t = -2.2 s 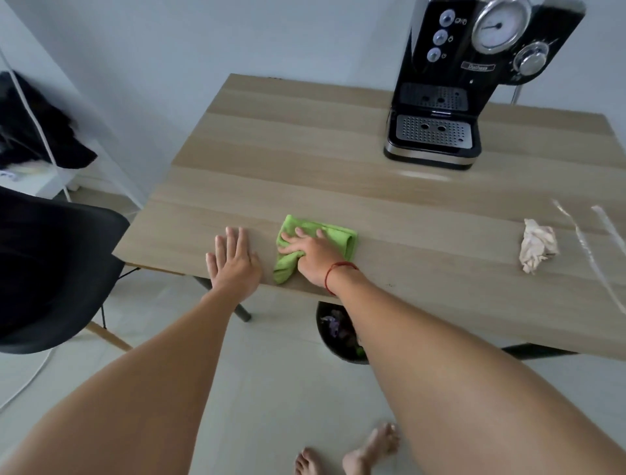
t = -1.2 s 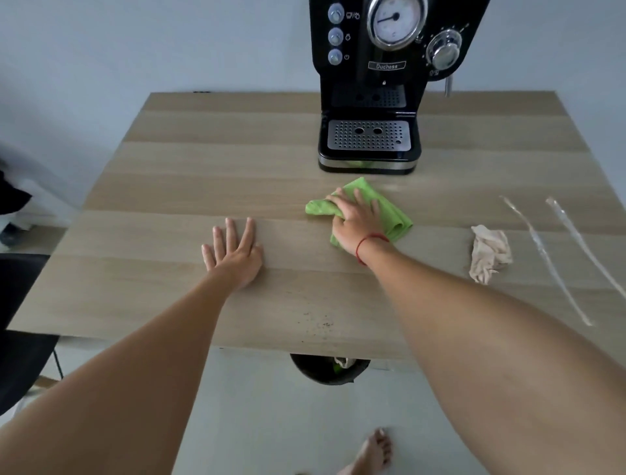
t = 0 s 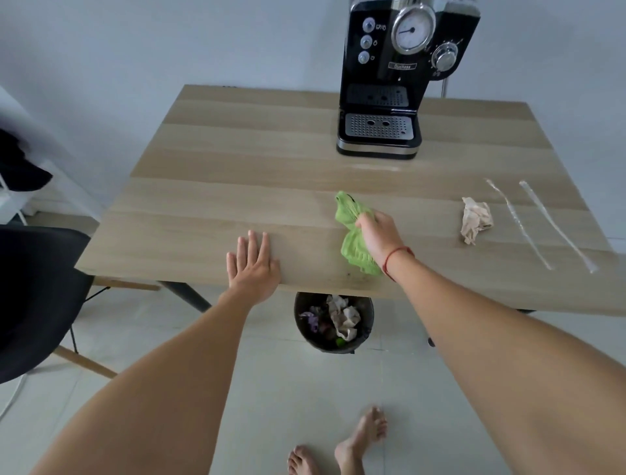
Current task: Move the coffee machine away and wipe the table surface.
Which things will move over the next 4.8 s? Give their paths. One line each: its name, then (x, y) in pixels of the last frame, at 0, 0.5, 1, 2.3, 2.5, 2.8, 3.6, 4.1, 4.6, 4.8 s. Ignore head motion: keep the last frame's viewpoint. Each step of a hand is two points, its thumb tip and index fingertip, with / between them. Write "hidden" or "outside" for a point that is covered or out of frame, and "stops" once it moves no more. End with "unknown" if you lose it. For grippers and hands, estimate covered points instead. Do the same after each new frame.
green cloth: (355, 233) (330, 278) (358, 274) (311, 281) (379, 208) (400, 247) (416, 263) (387, 210) (273, 258) (286, 257)
left hand: (274, 256)/(263, 231) (271, 256)/(263, 231) (273, 257)/(263, 233) (270, 258)/(261, 233) (279, 254)/(267, 230) (299, 244)/(290, 221) (300, 244)/(291, 222) (255, 254)/(268, 226) (219, 258)/(204, 231) (242, 258)/(228, 236)
right hand: (362, 219)/(363, 227) (330, 271)/(340, 279) (355, 263)/(358, 276) (317, 265)/(325, 268) (393, 204)/(380, 211) (373, 266)/(384, 252) (403, 277)/(393, 246) (393, 231)/(384, 210) (258, 279)/(244, 266) (300, 255)/(295, 264)

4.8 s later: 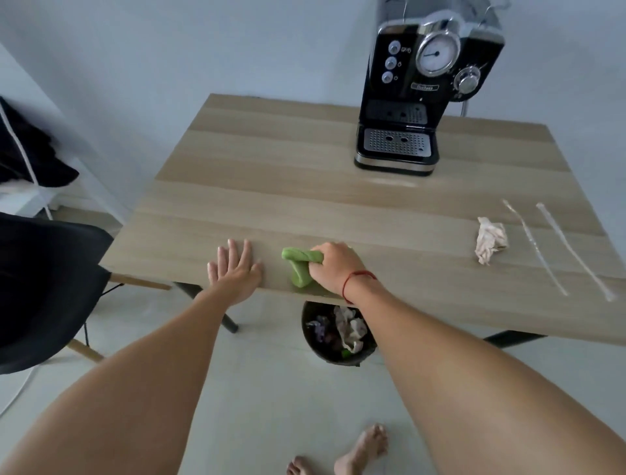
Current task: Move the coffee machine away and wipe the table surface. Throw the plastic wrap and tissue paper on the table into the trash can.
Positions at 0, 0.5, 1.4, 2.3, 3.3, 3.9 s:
green cloth: (301, 264) (337, 283) (369, 255) (379, 236) (373, 235) (373, 235)
clear plastic wrapper strip: (534, 245) (534, 245) (534, 245) (534, 245) (527, 232) (350, 216)
clear plastic wrapper strip: (574, 253) (574, 253) (574, 253) (574, 253) (569, 247) (357, 264)
left hand: (258, 262)/(246, 240) (266, 268)/(251, 245) (345, 242)/(342, 244) (376, 224)/(367, 200) (527, 247)/(517, 245) (327, 259)/(333, 260)
right hand: (315, 263)/(311, 272) (336, 304)/(320, 278) (404, 251)/(409, 231) (413, 245)/(409, 220) (588, 256)/(578, 259) (367, 289)/(378, 294)

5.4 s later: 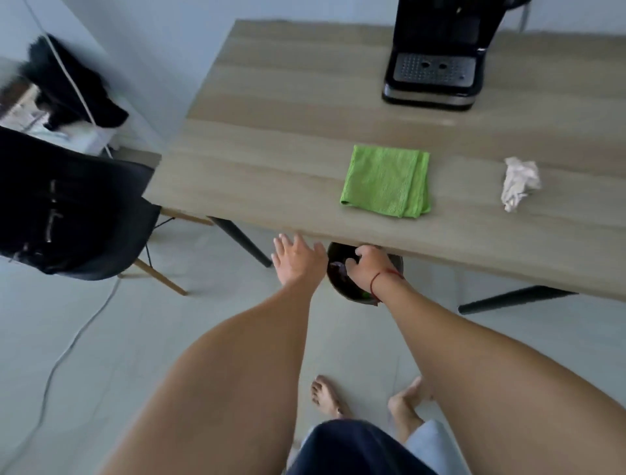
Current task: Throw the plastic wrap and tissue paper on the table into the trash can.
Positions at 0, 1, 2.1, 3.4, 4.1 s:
crumpled tissue paper: (519, 182) (508, 180) (386, 258) hidden hidden
left hand: (314, 242)/(295, 236) (424, 199)/(410, 165) (390, 261)/(389, 261) (302, 241)/(281, 230) (479, 196)/(465, 167)
right hand: (349, 259)/(353, 258) (510, 210)/(495, 201) (443, 211)/(448, 188) (436, 224)/(440, 203) (518, 198)/(529, 175)

